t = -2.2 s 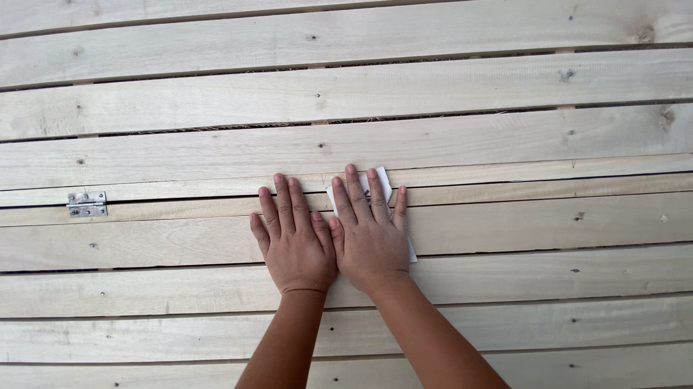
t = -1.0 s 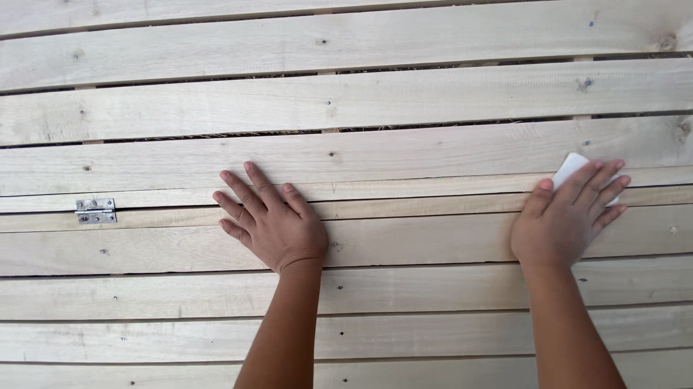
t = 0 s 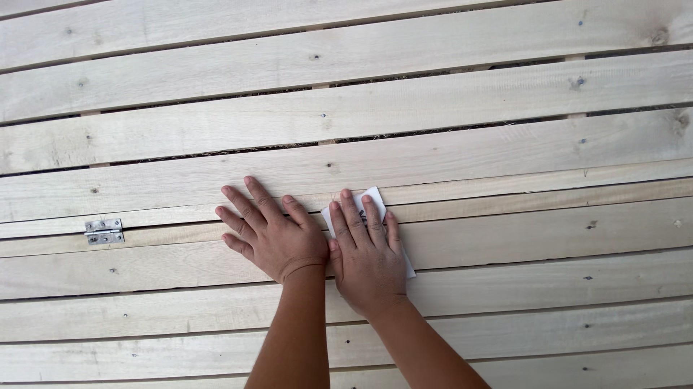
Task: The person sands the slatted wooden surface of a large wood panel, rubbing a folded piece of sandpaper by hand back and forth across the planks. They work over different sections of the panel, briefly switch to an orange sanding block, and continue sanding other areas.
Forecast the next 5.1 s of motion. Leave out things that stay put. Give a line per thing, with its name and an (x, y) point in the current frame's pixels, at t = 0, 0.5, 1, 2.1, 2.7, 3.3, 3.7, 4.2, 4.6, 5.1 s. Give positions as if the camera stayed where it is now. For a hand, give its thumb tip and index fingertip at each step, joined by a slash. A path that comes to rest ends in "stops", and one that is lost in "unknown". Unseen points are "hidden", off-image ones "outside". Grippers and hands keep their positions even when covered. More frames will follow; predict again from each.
folded sandpaper, orange with white backing: (367, 233) (519, 202) (577, 200) (398, 219) (456, 220) (594, 203) (481, 216) (388, 214) (637, 192) (456, 201)
left hand: (285, 196)/(245, 178) (284, 189)/(243, 170) (285, 184)/(242, 164) (333, 191)/(313, 153) (330, 191)/(313, 153) (324, 191)/(309, 154) (318, 194)/(306, 155) (323, 193)/(310, 156) (325, 196)/(312, 157) (319, 194)/(305, 157)
right hand: (329, 242)/(333, 205) (481, 192)/(522, 159) (534, 188)/(570, 155) (359, 221)/(374, 182) (407, 216)/(434, 178) (551, 183)/(606, 164) (436, 214)/(463, 174) (350, 216)/(373, 175) (607, 163)/(663, 152) (411, 204)/(438, 162)

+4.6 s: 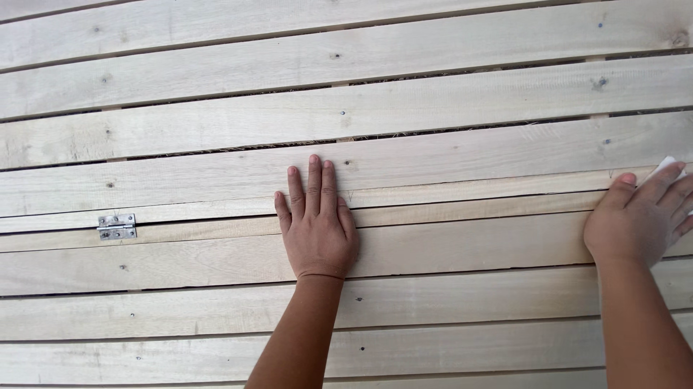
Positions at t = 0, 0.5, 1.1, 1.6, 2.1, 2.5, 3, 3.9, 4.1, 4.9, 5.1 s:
folded sandpaper, orange with white backing: (658, 201) (471, 207) (458, 213) (651, 204) (655, 198) (645, 211) (582, 225) (573, 225) (576, 224) (594, 222) (580, 228)
left hand: (338, 200)/(326, 161) (332, 198)/(318, 161) (334, 200)/(306, 165) (490, 207)/(463, 164) (493, 202)/(468, 158) (486, 199)/(460, 157) (539, 266)/(585, 228) (508, 208)/(494, 163) (496, 204)/(480, 162) stops
right hand: (627, 171)/(684, 160) (424, 210)/(452, 168) (412, 225)/(436, 187) (586, 190)/(641, 170) (629, 189)/(687, 167) outside/(689, 177) (602, 250)/(618, 213) (533, 235)/(549, 188) (533, 232)/(534, 194) (536, 223)/(565, 181) (541, 233)/(547, 194)

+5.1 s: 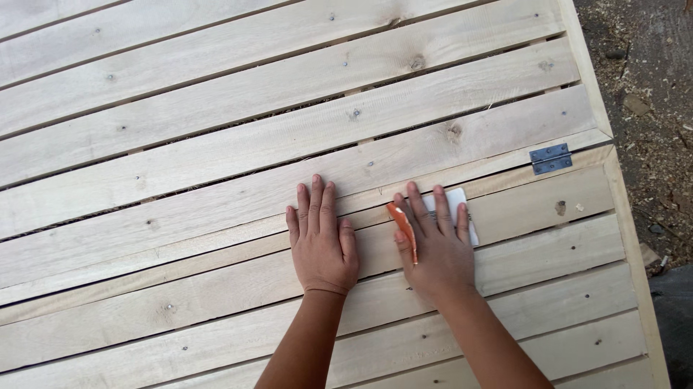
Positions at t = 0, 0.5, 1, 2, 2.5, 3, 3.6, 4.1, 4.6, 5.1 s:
folded sandpaper, orange with white backing: (433, 225) (462, 216) (498, 208) (561, 208) (596, 202) (582, 179) (563, 175) (559, 173) (546, 146) (548, 173)
left hand: (344, 219)/(327, 182) (348, 217)/(331, 181) (353, 221)/(338, 181) (352, 226)/(335, 185) (356, 214)/(325, 179) (478, 193)/(448, 155) (474, 179)/(443, 141) (470, 174)/(440, 137) (468, 167)/(437, 130) (464, 166)/(433, 130)
right hand: (401, 235)/(403, 198) (433, 228)/(431, 194) (458, 232)/(451, 202) (527, 195)/(580, 177) (564, 199)/(607, 178) (566, 187)/(603, 166) (533, 180)/(553, 137) (534, 169)/(554, 131) (521, 146)/(546, 106) (518, 169)/(540, 129)

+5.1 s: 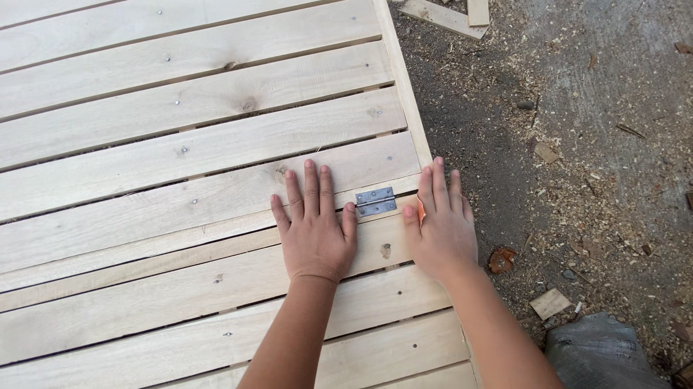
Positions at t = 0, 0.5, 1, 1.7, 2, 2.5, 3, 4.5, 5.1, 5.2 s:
folded sandpaper, orange with white backing: (436, 214) (445, 260) (450, 275) (433, 202) (437, 237) (437, 249) (435, 200) (303, 281) (364, 251) (325, 267)
left hand: (348, 205)/(322, 168) (346, 209)/(319, 172) (349, 213)/(322, 174) (354, 225)/(326, 186) (351, 224)/(323, 186) (346, 193)/(327, 153) (352, 197)/(331, 156) (201, 231)/(185, 197) (212, 234)/(197, 197) (212, 234)/(198, 199)
right hand: (408, 209)/(430, 171) (417, 254)/(442, 217) (424, 263)/(443, 222) (404, 196)/(427, 160) (395, 228)/(414, 186) (389, 235)/(405, 193) (403, 186)/(423, 147) (249, 284)/(248, 238) (321, 226)/(347, 191) (285, 251)/(307, 211)

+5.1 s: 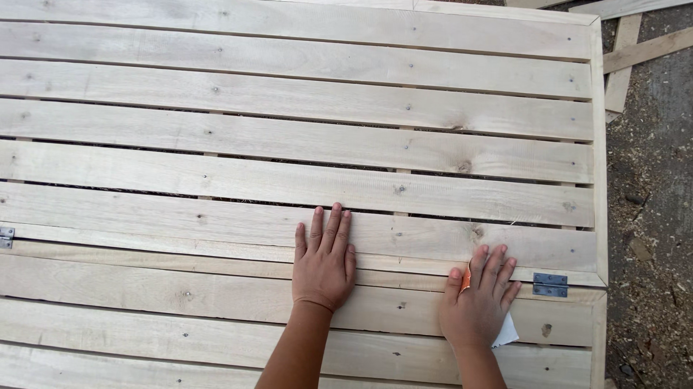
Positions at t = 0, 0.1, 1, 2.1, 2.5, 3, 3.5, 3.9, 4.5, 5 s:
folded sandpaper, orange with white backing: (485, 307) (446, 310) (434, 296) (447, 217) (428, 188) (387, 197) (330, 234) (319, 234) (333, 221) (329, 224)
left hand: (349, 247)/(345, 210) (350, 247)/(345, 212) (353, 253)/(348, 216) (365, 251)/(358, 214) (354, 239)/(335, 206) (279, 281)/(234, 285) (273, 284)/(228, 292) (275, 283)/(231, 288) (276, 283)/(232, 287) (261, 278)/(218, 280)
right hand: (447, 270)/(477, 246) (410, 283)/(437, 253) (389, 282)/(411, 247) (398, 202)/(410, 169) (380, 187)/(391, 148) (341, 207)/(337, 164) (295, 271)/(263, 249) (290, 278)/(260, 252) (307, 263)/(275, 239) (307, 262)/(275, 242)

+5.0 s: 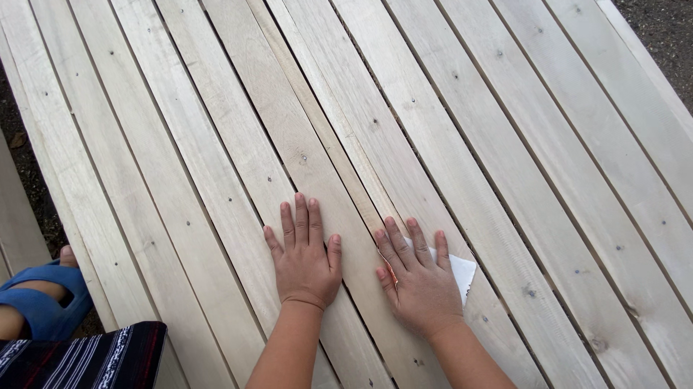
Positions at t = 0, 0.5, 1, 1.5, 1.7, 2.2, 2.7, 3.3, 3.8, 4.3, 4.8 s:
folded sandpaper, orange with white backing: (431, 272) (428, 239) (417, 223) (421, 202) (410, 166) (392, 151) (379, 164) (426, 263) (439, 368) (419, 290) (398, 247)
left hand: (335, 235)/(311, 200) (326, 235)/(303, 199) (342, 246)/(314, 209) (339, 229)/(310, 198) (345, 243)/(325, 208) (343, 239)/(317, 205) (343, 244)/(319, 212) (339, 244)/(315, 214) (333, 271)/(304, 238) stops
right hand: (380, 271)/(379, 231) (375, 235)/(384, 194) (360, 219)/(368, 176) (369, 194)/(381, 150) (359, 159)/(369, 118) (340, 149)/(340, 106) (335, 178)/(328, 146) (376, 272)/(371, 232) (382, 379)/(373, 336) (367, 292)/(359, 248) (342, 249)/(344, 203)

